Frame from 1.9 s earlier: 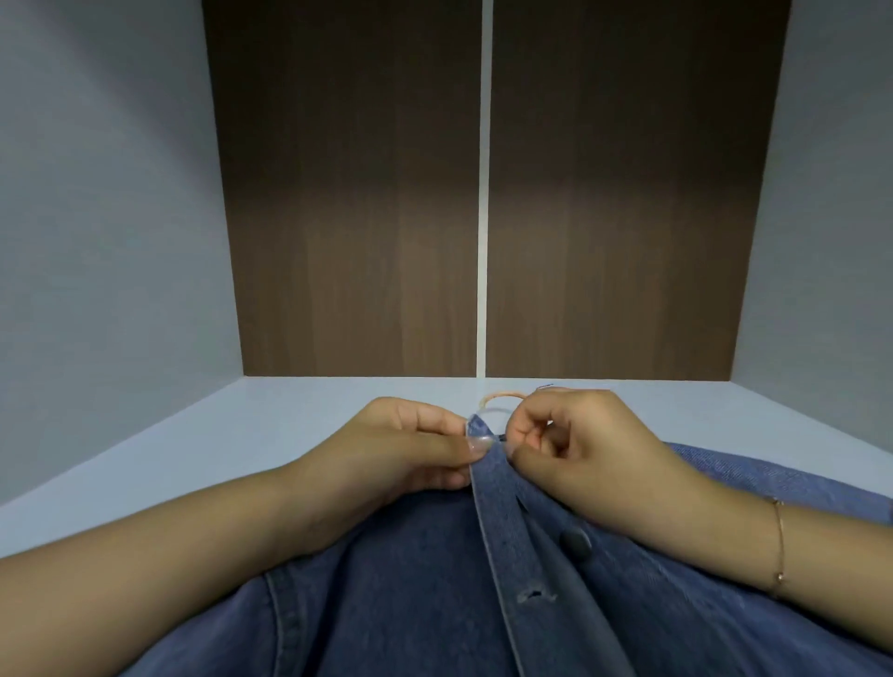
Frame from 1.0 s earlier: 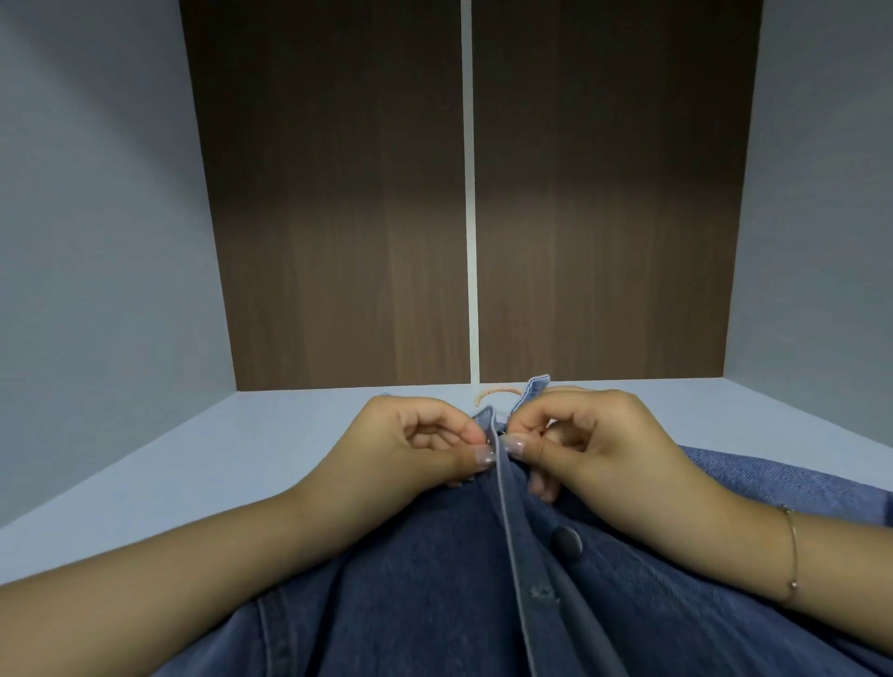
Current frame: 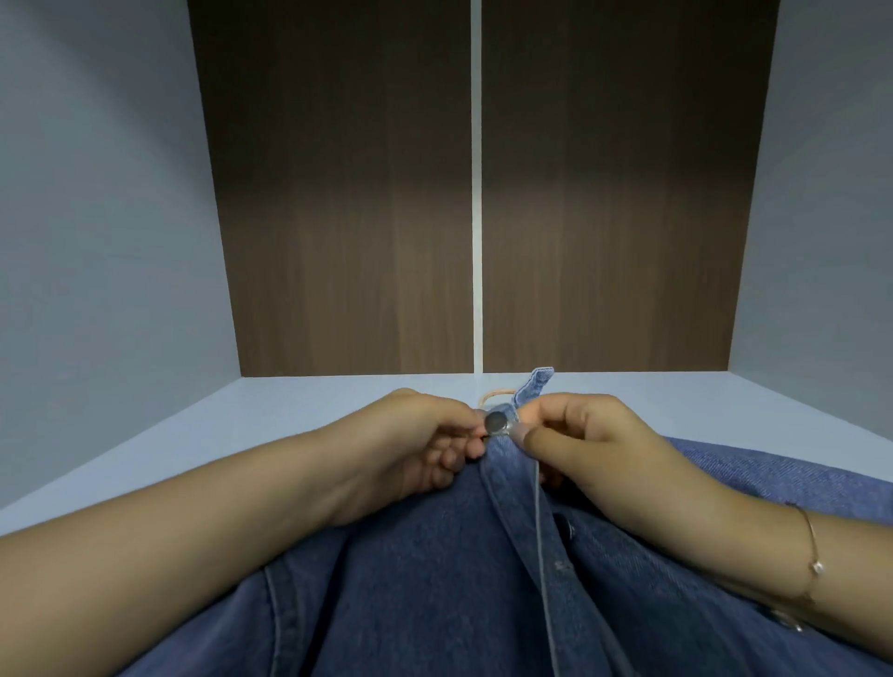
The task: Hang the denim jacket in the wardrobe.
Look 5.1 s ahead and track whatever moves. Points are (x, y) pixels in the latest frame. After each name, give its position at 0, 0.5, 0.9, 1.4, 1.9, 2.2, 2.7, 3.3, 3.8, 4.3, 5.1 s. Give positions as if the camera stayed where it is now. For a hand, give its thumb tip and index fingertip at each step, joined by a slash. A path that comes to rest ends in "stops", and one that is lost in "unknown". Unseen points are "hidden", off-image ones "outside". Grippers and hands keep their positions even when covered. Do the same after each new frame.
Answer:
blue denim jacket: (488, 572) (503, 508) (522, 561) (519, 591) (516, 584) (519, 583) (539, 591) (523, 603) (532, 632) (528, 640) (522, 634)
left hand: (487, 420)/(489, 435) (502, 272)/(507, 282) (556, 412)/(505, 442) (551, 485)/(494, 496) (535, 470)/(521, 490) (544, 455)/(538, 475) (562, 518)/(546, 483) (541, 503)/(545, 504) (559, 533)/(556, 526) (549, 557)/(530, 516) (573, 560)/(531, 514)
right hand: (506, 428)/(522, 461) (512, 279)/(494, 289) (553, 406)/(536, 421) (530, 526)/(567, 529) (548, 507)/(583, 532) (548, 490)/(574, 518) (557, 506)/(563, 525) (559, 515)/(558, 532) (542, 517)/(549, 549) (548, 524)/(559, 532) (545, 508)/(541, 508)

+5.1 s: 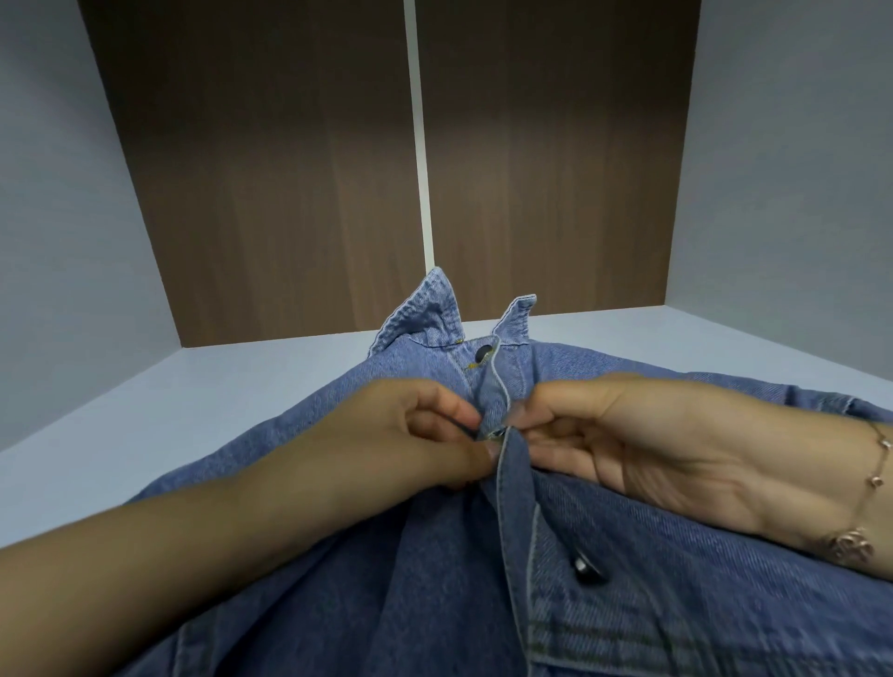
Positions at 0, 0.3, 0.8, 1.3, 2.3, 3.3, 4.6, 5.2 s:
blue denim jacket: (488, 537) (490, 545) (488, 539) (485, 550) outside outside outside outside
left hand: (531, 465)/(492, 434) (504, 474)/(487, 475) (502, 458)/(491, 466) (478, 420)/(485, 448) (599, 630)/outside (557, 585)/outside outside outside
right hand: (505, 427)/(500, 426) (505, 451)/(502, 452) (503, 453)/(519, 475) (491, 467)/(505, 479) outside outside outside outside

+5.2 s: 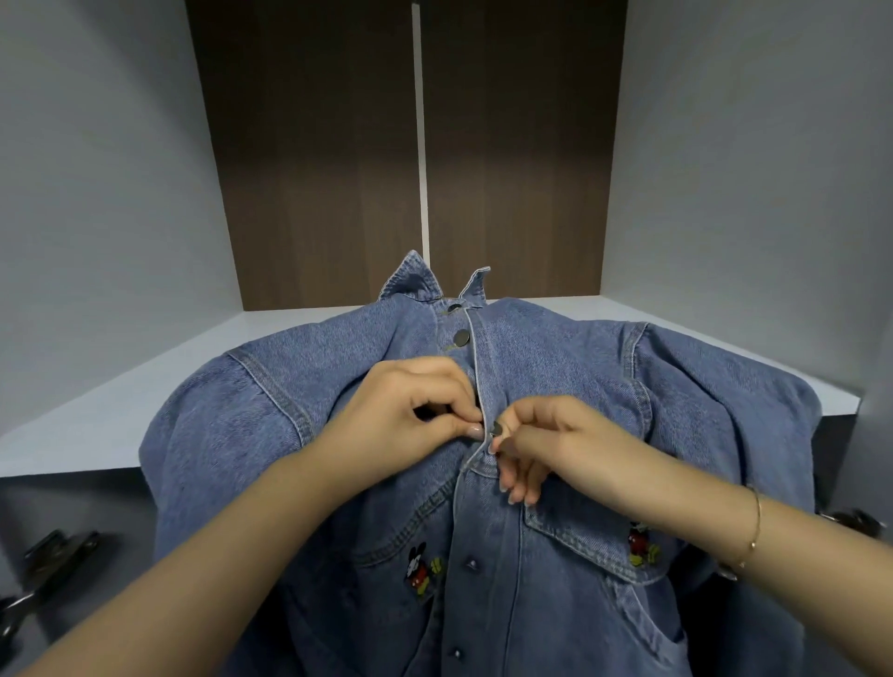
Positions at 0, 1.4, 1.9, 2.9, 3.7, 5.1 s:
blue denim jacket: (481, 482) (485, 481) (486, 484) (489, 493) (476, 517) (489, 514)
left hand: (482, 426)/(476, 424) (485, 438)/(471, 433) (487, 434)/(476, 431) (473, 421)/(477, 418) (463, 520)/(463, 523) (379, 374)/(321, 367)
right hand: (495, 439)/(497, 453) (499, 430)/(501, 450) (493, 412)/(499, 447) (490, 420)/(493, 442) (528, 542)/(510, 501) (485, 356)/(522, 361)

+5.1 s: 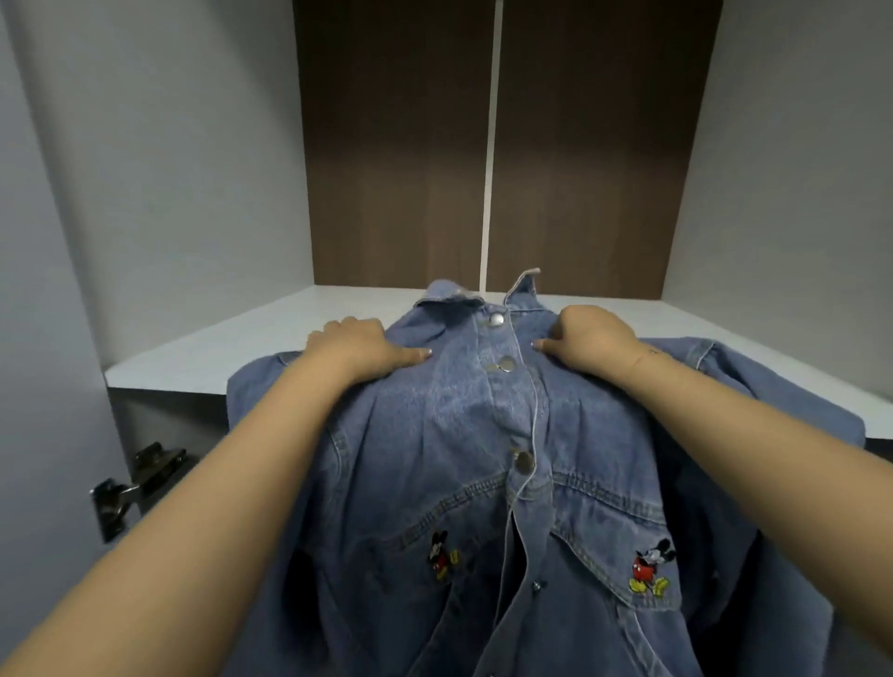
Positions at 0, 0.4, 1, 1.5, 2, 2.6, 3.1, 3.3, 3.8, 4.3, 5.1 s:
blue denim jacket: (516, 489) (503, 392) (497, 374) (484, 392) (487, 410) (507, 415) (529, 410) (527, 414) stops
pink plastic hanger: hidden (505, 156) (497, 273) hidden hidden hidden hidden hidden hidden hidden hidden
left hand: (428, 346)/(379, 337) (423, 210)/(393, 218) (441, 289)/(424, 290) (455, 334)/(449, 345) (469, 345)/(468, 356) (516, 346)/(491, 354) (536, 348)/(520, 356) (510, 344)/(496, 359) (520, 362)/(511, 373) (531, 365)/(528, 382) (513, 372)/(525, 369)
right hand: (530, 342)/(565, 350) (560, 202)/(578, 203) (517, 296)/(532, 299) (527, 305)/(527, 316) (488, 360)/(508, 366) (535, 367)/(554, 377) (546, 359)/(560, 368) (543, 369)/(555, 376) (546, 372)/(559, 377) (542, 374)/(551, 380) (549, 372)/(565, 377)

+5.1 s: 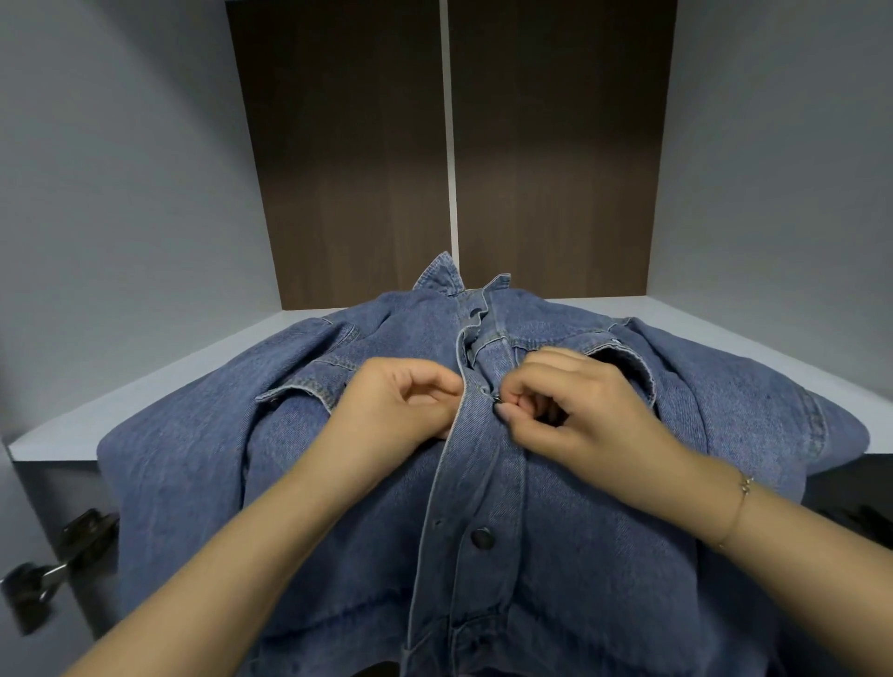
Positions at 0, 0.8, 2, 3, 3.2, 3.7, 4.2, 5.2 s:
blue denim jacket: (474, 461) (466, 457) (458, 475) (449, 474) (442, 471) (445, 465) (437, 470) (430, 457)
left hand: (461, 408)/(472, 406) (494, 398)/(489, 393) (510, 406)/(492, 417) (480, 386)/(484, 386) (493, 394)/(489, 383) (502, 405)/(492, 408) (508, 403)/(493, 414) (481, 439)/(498, 435)
right hand: (500, 407)/(516, 412) (510, 397)/(505, 415) (518, 412)/(534, 418) (508, 399)/(534, 399) (502, 391)/(523, 390) (508, 396)/(527, 414) (516, 416)/(539, 419) (509, 417)/(518, 401)

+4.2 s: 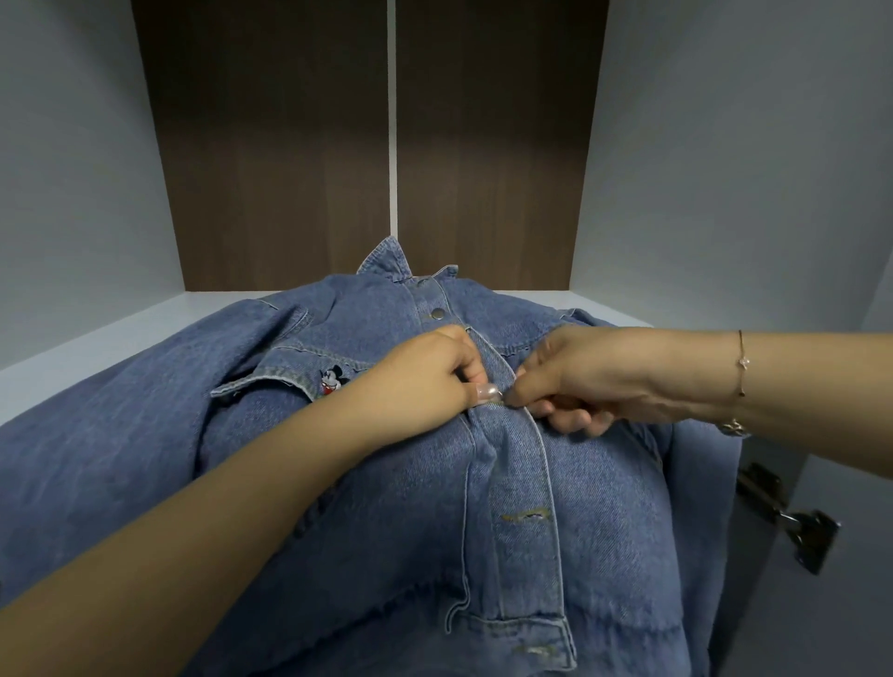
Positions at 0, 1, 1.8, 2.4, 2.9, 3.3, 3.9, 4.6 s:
blue denim jacket: (426, 461) (415, 448) (428, 457) (454, 485) (462, 490) (445, 487) (427, 485) (437, 497)
left hand: (492, 389)/(482, 400) (476, 425)/(490, 421) (496, 422)/(513, 377) (569, 616)/(503, 533) (449, 515)/(471, 540) (465, 507)/(476, 522) (446, 505)/(464, 506) (492, 537)/(510, 526)
right hand: (504, 401)/(536, 403) (493, 403)/(502, 387) (554, 430)/(533, 428) (537, 574)/(512, 547) (509, 540)/(525, 542) (488, 522)/(493, 545) (478, 528)/(499, 538) (499, 540)/(523, 579)

